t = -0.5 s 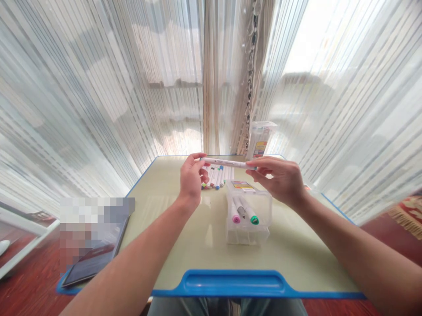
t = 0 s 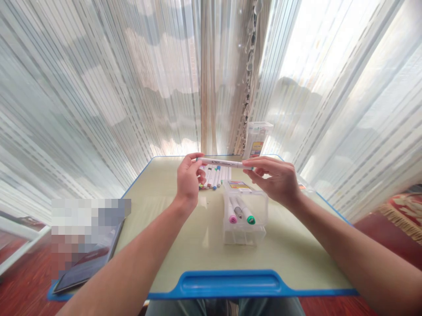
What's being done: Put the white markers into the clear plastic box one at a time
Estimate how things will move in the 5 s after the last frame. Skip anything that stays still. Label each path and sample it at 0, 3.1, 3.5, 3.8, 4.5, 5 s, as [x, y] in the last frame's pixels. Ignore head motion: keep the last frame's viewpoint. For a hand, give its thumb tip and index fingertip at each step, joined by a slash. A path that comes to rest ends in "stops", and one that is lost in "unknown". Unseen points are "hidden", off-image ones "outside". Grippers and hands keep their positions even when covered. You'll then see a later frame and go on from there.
white marker with teal ends: [226, 163] [263, 222] [255, 212] stops
left hand: [203, 163]/[203, 157] [212, 165]/[215, 164] [211, 164]/[215, 164] [210, 164]/[215, 164] [190, 159]/[193, 159] [190, 173]/[194, 172]
right hand: [249, 171]/[243, 169] [287, 264]/[278, 254] [264, 236]/[264, 229] [263, 232]/[261, 221] [262, 146]/[258, 150] [245, 167]/[243, 165]

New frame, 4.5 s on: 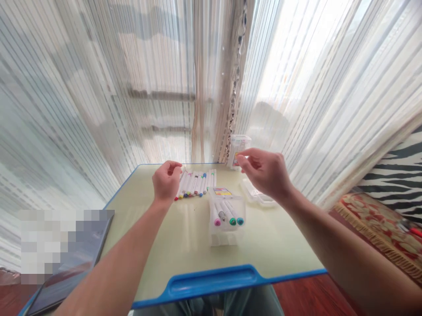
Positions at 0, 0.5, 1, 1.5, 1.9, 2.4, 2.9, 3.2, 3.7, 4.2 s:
white marker with yellow ends: hidden [184, 181] [180, 178] [178, 173] [220, 168] [222, 170] [219, 168] [227, 175] [227, 178] [227, 180]
left hand: [178, 169]/[181, 168] [178, 182]/[182, 180] [175, 184]/[177, 181] [172, 179]/[175, 182] [206, 177]/[210, 176] [210, 175]/[211, 173] [204, 171]/[204, 171] [214, 177]/[213, 177] [212, 177]/[212, 177] [215, 178]/[215, 181]
right hand: [241, 159]/[238, 162] [229, 176]/[227, 173] [227, 179]/[224, 176] [226, 178]/[223, 178] [236, 165]/[235, 155] [245, 164]/[241, 166] [233, 167]/[235, 166] [245, 170]/[243, 170] [249, 173]/[241, 174] [243, 178]/[240, 178]

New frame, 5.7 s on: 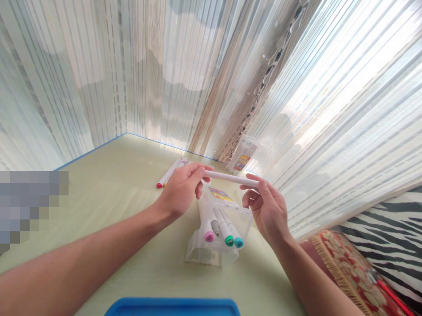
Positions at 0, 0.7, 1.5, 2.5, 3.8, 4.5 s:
left hand: [206, 169]/[214, 172] [211, 174]/[214, 175] [216, 174]/[212, 172] [215, 175]/[212, 179] stops
right hand: [261, 181]/[248, 178] [254, 182]/[246, 179] [252, 182]/[246, 187] [252, 184]/[245, 182] [253, 183]/[247, 182] [257, 184]/[248, 180]

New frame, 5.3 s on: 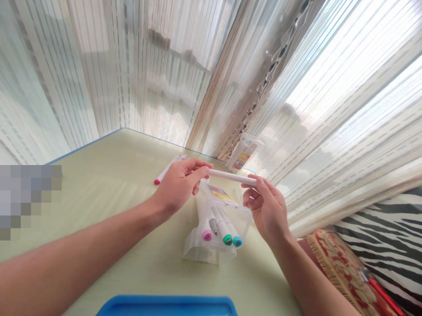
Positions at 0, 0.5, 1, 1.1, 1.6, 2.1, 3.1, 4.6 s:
left hand: [210, 169]/[213, 170] [213, 171]/[209, 172] [214, 174]/[211, 174] [212, 173]/[211, 173] [217, 176]/[213, 176] [209, 170]/[213, 170] [205, 169]/[211, 170] [219, 173]/[213, 163]
right hand: [258, 179]/[250, 179] [255, 182]/[248, 178] [251, 182]/[247, 181] [252, 182]/[247, 181] [248, 184]/[248, 181] [255, 180]/[250, 179] [258, 178]/[250, 177] [255, 181]/[253, 176]

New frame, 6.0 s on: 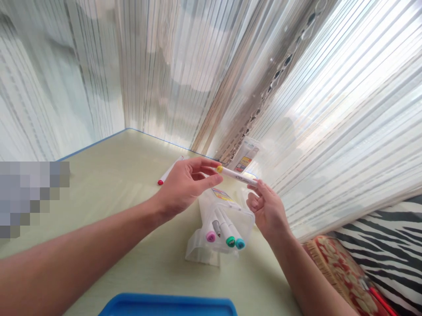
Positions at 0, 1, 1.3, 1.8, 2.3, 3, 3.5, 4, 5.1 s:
left hand: [226, 179]/[222, 168] [227, 180]/[222, 170] [224, 178]/[217, 170] [211, 174]/[207, 170] [211, 175]/[206, 170] [220, 174]/[216, 163] [214, 170]/[211, 162] [214, 171]/[208, 162] [215, 160]/[204, 164]
right hand: [258, 180]/[255, 184] [258, 180]/[255, 183] [259, 180]/[255, 182] [255, 185]/[254, 178] [254, 194]/[252, 184] [245, 185]/[240, 182] [249, 185]/[246, 180] [252, 184]/[248, 180] [249, 194]/[248, 183]

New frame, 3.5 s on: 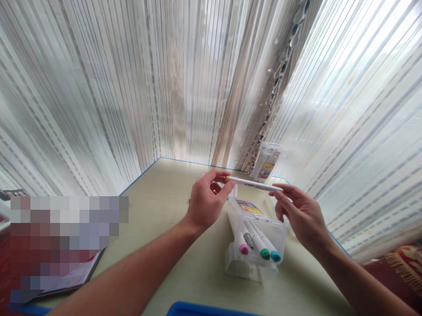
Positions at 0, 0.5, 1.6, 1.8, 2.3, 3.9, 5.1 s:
white marker with yellow ends: [253, 184] [255, 185] [252, 185] [254, 186] [254, 187] [317, 280] [249, 228]
left hand: [236, 184]/[233, 177] [237, 185]/[230, 177] [235, 176]/[226, 179] [236, 177]/[228, 180] [235, 178]/[229, 178] [232, 183]/[220, 195] [234, 183]/[223, 197]
right hand: [276, 193]/[273, 188] [278, 192]/[274, 188] [277, 203]/[274, 192] [278, 202]/[276, 191] [277, 203]/[275, 194] outside/[387, 311] [262, 257]/[248, 242]

